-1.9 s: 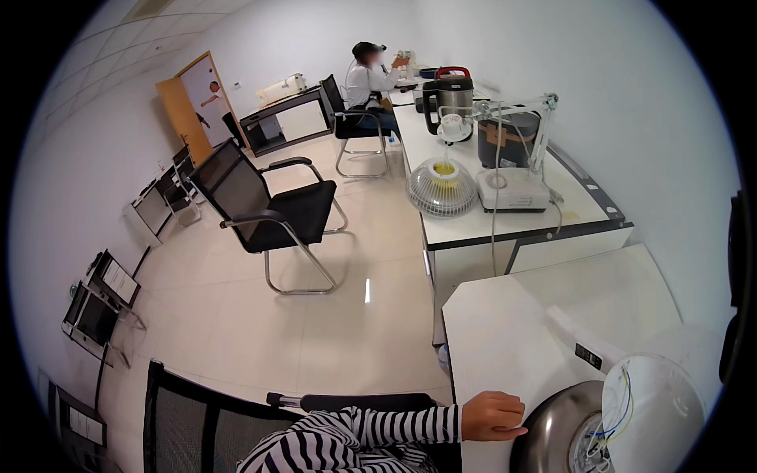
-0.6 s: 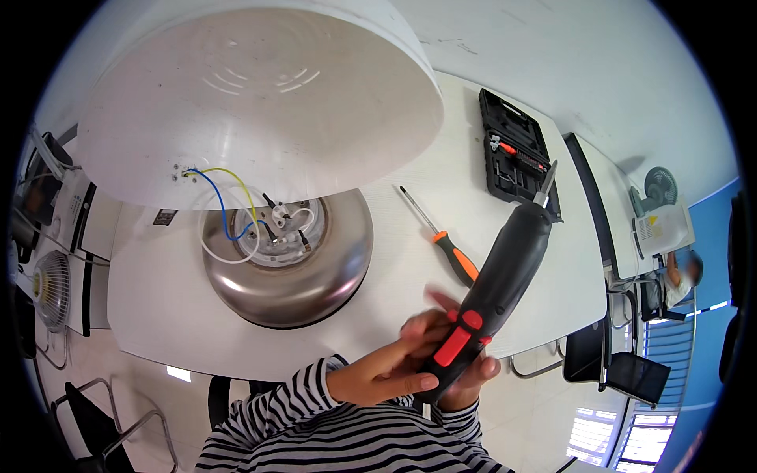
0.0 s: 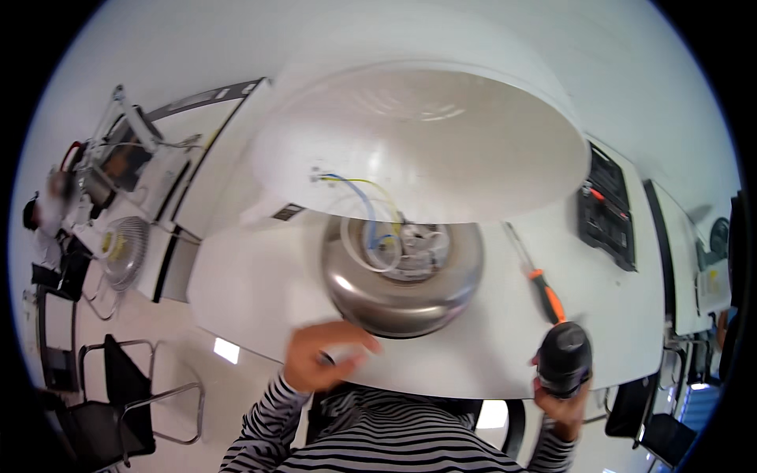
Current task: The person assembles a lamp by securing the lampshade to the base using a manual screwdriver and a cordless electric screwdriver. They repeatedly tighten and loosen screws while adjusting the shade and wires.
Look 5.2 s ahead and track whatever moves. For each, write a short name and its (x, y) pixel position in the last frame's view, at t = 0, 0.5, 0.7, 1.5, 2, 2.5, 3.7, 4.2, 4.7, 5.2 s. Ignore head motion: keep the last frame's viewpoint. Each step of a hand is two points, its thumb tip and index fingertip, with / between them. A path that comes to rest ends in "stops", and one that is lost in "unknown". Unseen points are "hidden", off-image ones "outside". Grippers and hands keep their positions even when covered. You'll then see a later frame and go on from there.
black and red cordless screwdriver: (564, 357) (449, 222) (449, 205) (437, 200) (429, 183) (428, 182) (431, 183) (429, 185) stops
left hand: (363, 356)/(370, 340) (314, 208)/(294, 184) stops
right hand: (531, 390)/(540, 356) (519, 244)/(526, 201) (513, 225)/(515, 189) (504, 214)/(499, 181) (509, 176)/(500, 151) (503, 167)/(503, 162) (512, 182)/(506, 169) (510, 182)/(506, 173) (505, 182)/(502, 177) (504, 202)/(494, 153)

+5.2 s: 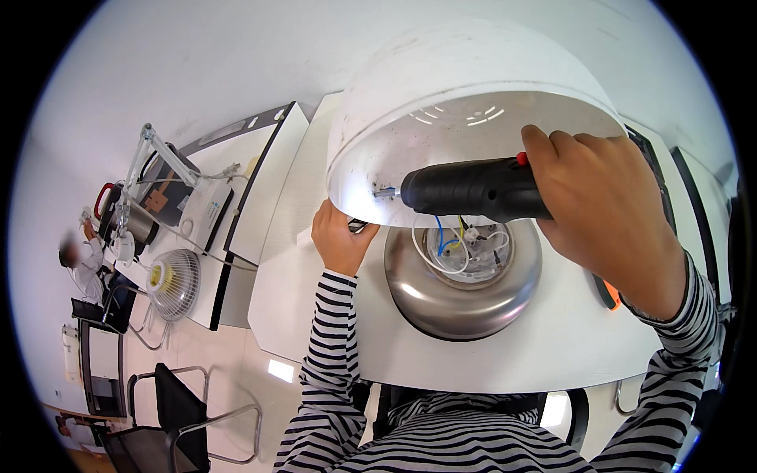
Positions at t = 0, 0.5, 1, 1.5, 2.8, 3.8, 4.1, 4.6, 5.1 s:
black and red cordless screwdriver: (491, 189) (491, 189) (493, 192) (493, 191) (656, 244) (605, 278) stops
orange and black manual screwdriver: (603, 287) (603, 287) (603, 287) (603, 287) (603, 287) (582, 285) (374, 261) (385, 180) (401, 162)
white dome lampshade with handle: (473, 117) (473, 116) (473, 115) (471, 114) (371, 144) (480, 124) (486, 125) (483, 131) (471, 138)
left hand: (377, 214)/(355, 197) (377, 214)/(356, 199) (377, 212)/(354, 195) (376, 213)/(353, 195) (330, 234)/(287, 222) (394, 208)/(359, 182) (399, 202)/(368, 180) (398, 207)/(359, 189) (385, 208)/(368, 194)
right hand: (564, 195)/(550, 149) (564, 197)/(544, 136) (566, 199)/(544, 141) (562, 198)/(541, 138) (628, 304)/(648, 276) (611, 297)/(613, 270) (606, 283)/(596, 250) (520, 213)/(490, 184) (524, 214)/(496, 182)

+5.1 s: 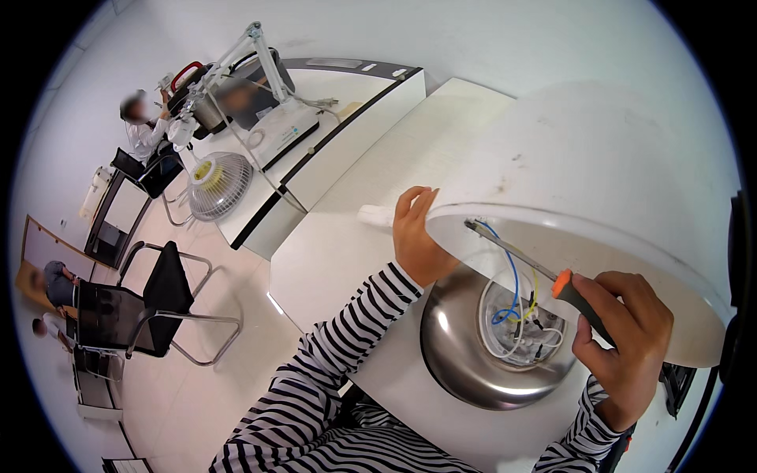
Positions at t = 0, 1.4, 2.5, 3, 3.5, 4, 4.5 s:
right hand: (593, 331)/(593, 289) (598, 309)/(620, 284) (593, 342)/(615, 325) (591, 341)/(617, 321) (589, 348)/(615, 328) (593, 345)/(618, 325) (594, 343)/(618, 326)

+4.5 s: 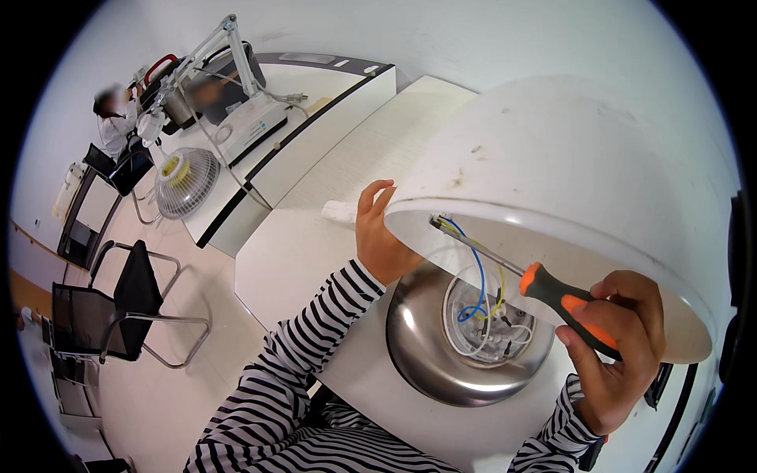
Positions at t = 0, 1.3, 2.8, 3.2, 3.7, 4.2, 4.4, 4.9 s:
right hand: (564, 338)/(589, 321) (575, 324)/(609, 285) (560, 348)/(591, 317) (555, 346)/(594, 307) (564, 343)/(595, 314) (612, 313)/(606, 292) (582, 332)/(611, 289) (569, 338)/(603, 307)

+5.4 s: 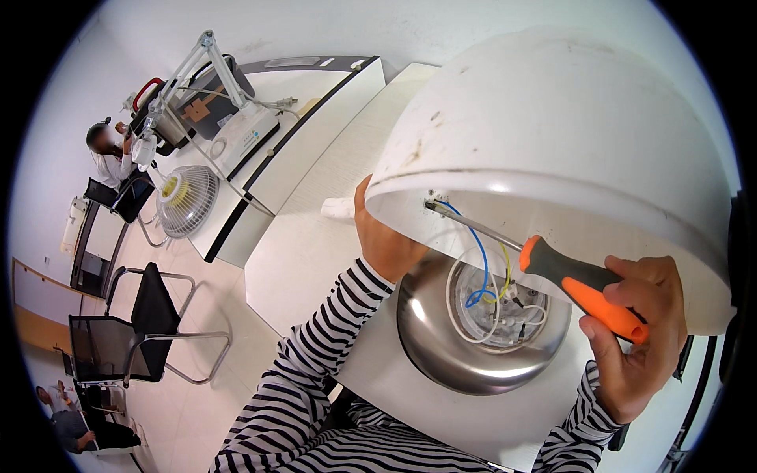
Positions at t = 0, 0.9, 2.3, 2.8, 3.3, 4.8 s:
right hand: (576, 325)/(615, 288) (595, 287)/(618, 256) (584, 316)/(619, 263) (582, 310)/(622, 269) (613, 303)/(634, 248) (583, 321)/(627, 279)

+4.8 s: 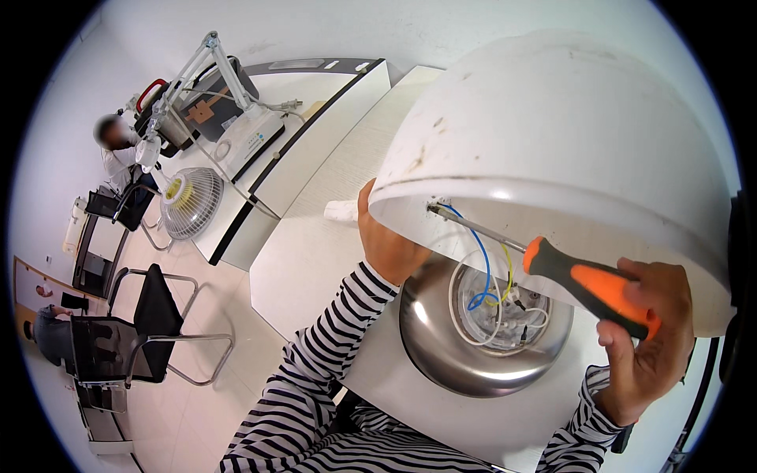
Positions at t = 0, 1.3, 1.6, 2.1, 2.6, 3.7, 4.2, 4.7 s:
orange and black manual screwdriver: (548, 260) (535, 288) (492, 368) hidden hidden (578, 285) stops
white dome lampshade with handle: (558, 177) (568, 187) (566, 189) (566, 189) (566, 189) (598, 204) stops
left hand: (442, 220)/(429, 192) (438, 225)/(429, 192) (346, 247)/(333, 217) outside outside (443, 258)/(426, 215) stops
right hand: (592, 324)/(634, 283) (548, 344)/(573, 302) (526, 415)/(503, 421) outside outside (633, 320)/(666, 295) (634, 312)/(666, 291) (633, 319)/(666, 291)

